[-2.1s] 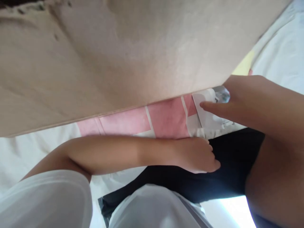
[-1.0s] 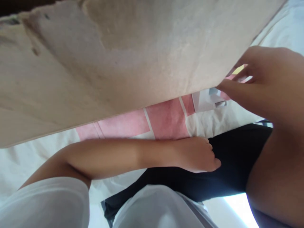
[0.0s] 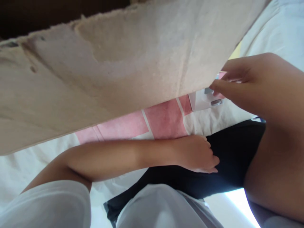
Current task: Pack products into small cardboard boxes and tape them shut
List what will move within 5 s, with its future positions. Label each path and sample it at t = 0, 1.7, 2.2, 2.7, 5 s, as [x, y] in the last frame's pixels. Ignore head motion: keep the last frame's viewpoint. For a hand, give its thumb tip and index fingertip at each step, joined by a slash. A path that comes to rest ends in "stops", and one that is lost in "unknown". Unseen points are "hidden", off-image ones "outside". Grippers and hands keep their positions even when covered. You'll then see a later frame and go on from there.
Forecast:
left hand: [219, 171]/[207, 160] [214, 135]/[225, 121] [213, 136]/[224, 121] [216, 139]/[222, 120] [225, 137]/[229, 126]

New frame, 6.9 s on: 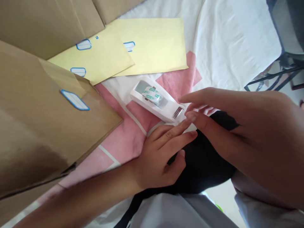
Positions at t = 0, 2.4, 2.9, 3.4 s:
white tape dispenser: [157, 101] [172, 103] stops
left hand: [182, 151]/[199, 136] [174, 130]/[177, 99] [173, 131]/[176, 97] [172, 129]/[175, 98]
right hand: [201, 112]/[183, 110] [202, 157]/[199, 159] unknown

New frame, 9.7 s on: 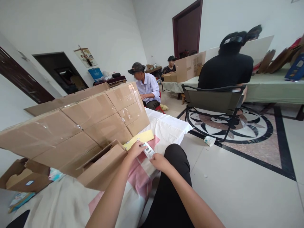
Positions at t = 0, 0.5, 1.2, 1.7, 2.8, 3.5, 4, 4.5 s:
strip of clear tape: hidden hidden [154, 155] [153, 157] [153, 157] hidden hidden [127, 125]
right hand: [150, 160]/[152, 164] [152, 157]/[157, 162] [153, 156]/[160, 162] [153, 157]/[159, 163] [152, 157]/[158, 164] [153, 166]/[159, 170] [139, 150]/[147, 156] [126, 126]/[132, 133]

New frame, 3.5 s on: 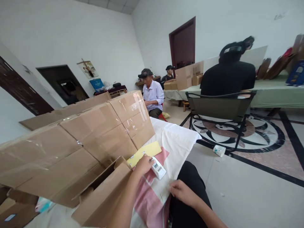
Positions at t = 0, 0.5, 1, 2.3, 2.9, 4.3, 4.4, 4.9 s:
strip of clear tape: hidden hidden [135, 140] [153, 127] [153, 127] [153, 127] [153, 127] [153, 130]
left hand: [154, 161]/[152, 165] [156, 161]/[153, 159] [155, 164]/[155, 160] [154, 171]/[159, 169] [153, 167]/[157, 165] unknown
right hand: [167, 189]/[175, 196] [152, 173]/[160, 179] [135, 142]/[140, 150] [151, 126]/[155, 135] [152, 126]/[155, 136] [152, 127]/[156, 137] stops

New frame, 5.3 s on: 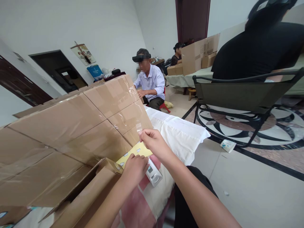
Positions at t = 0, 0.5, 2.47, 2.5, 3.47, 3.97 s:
white tape dispenser: [152, 173] [152, 175] [147, 167] [147, 168] hidden hidden
small cardboard box: [88, 196] [88, 196] [88, 196] [88, 196] [90, 201] [90, 212]
strip of clear tape: [139, 129] [142, 140] [135, 142] [135, 142] [88, 175] [91, 181]
right hand: [139, 132]/[143, 142] [138, 140]/[141, 147] [135, 144]/[138, 151] [135, 144]/[138, 151] [84, 180]/[100, 184] [94, 184]/[102, 184]

